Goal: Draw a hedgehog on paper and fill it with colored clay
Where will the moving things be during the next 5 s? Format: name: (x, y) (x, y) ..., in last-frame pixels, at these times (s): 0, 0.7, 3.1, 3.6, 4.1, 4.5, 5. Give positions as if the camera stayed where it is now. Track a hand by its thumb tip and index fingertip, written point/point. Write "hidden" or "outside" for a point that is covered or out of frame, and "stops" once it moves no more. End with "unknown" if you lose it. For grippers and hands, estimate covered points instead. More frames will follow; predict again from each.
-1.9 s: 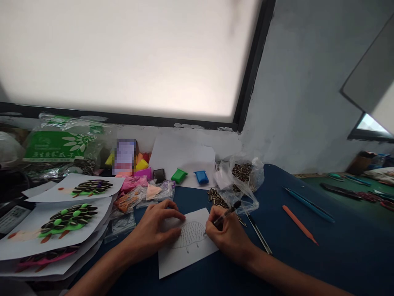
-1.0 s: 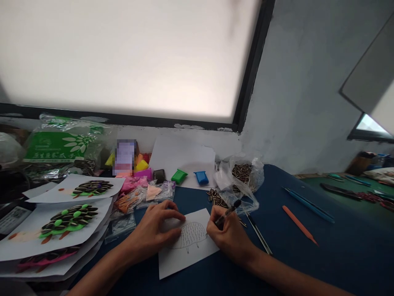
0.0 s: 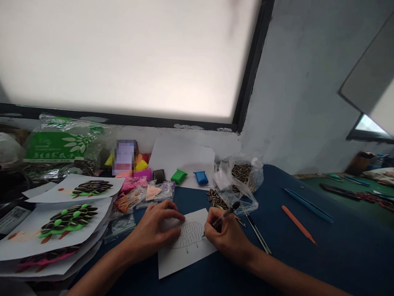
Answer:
black marker pen: (221, 220) (223, 218) hidden hidden (210, 237) (203, 218) (202, 228)
left hand: (178, 228)/(184, 223) (178, 228)/(183, 222) (174, 218)/(185, 218) unknown

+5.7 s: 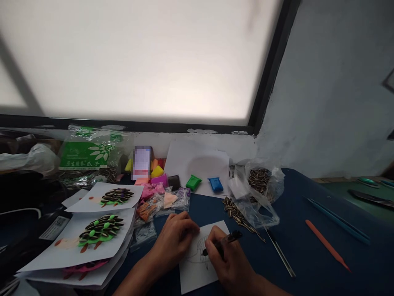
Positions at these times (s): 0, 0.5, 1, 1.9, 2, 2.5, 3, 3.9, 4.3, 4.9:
black marker pen: (222, 243) (219, 245) (218, 245) (218, 245) (218, 245) (218, 245) (218, 245) (226, 236) (222, 235) hidden
right hand: (208, 240)/(210, 253) (205, 240)/(208, 253) (203, 242)/(208, 254) (204, 242)/(208, 254) (204, 242)/(209, 254) (204, 242)/(208, 255) (203, 243)/(208, 254) (212, 232)/(219, 248) (212, 223)/(222, 241) (236, 233)/(235, 230)

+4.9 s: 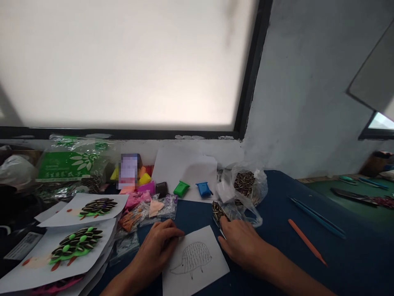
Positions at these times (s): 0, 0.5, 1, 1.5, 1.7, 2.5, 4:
white paper with hedgehog outline: (193, 261) (193, 265) (187, 270) (187, 269) (193, 272) stops
clear bag of peach clay: (158, 207) (158, 207) (158, 207) (158, 207) (158, 207) (158, 207) (162, 218)
left hand: (179, 234)/(186, 241) (177, 234)/(185, 240) (178, 233)/(185, 242) (173, 233)/(182, 238) (172, 230)/(183, 234) (190, 274)/(188, 234) (173, 261)/(182, 242)
right hand: (222, 236)/(221, 234) (214, 238)/(213, 243) (207, 244)/(195, 237) (210, 247)/(198, 242) (216, 239)/(199, 235) (184, 233)/(179, 232) (168, 209)/(171, 201)

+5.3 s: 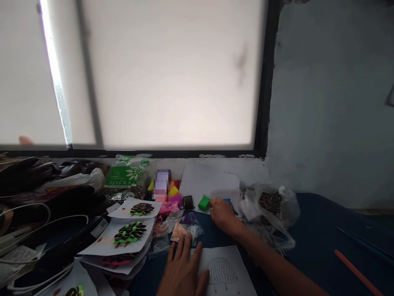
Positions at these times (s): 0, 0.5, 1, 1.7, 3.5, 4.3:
clear bag of peach clay: (182, 233) (182, 233) (182, 233) (182, 233) (193, 239) (193, 248)
green clay packet: (204, 203) (199, 209) stops
pink clay packet: (169, 208) (169, 208) (169, 208) (188, 205) hidden (210, 213)
left hand: (205, 270)/(202, 244) (206, 271)/(203, 243) (205, 272)/(202, 242) (207, 272)/(203, 243) (196, 226)/(190, 227) (192, 237)/(190, 240)
right hand: (206, 211)/(207, 203) (196, 211)/(196, 203) (173, 212)/(174, 204) (188, 204)/(189, 198) (196, 220)/(200, 226) (201, 246)/(202, 242)

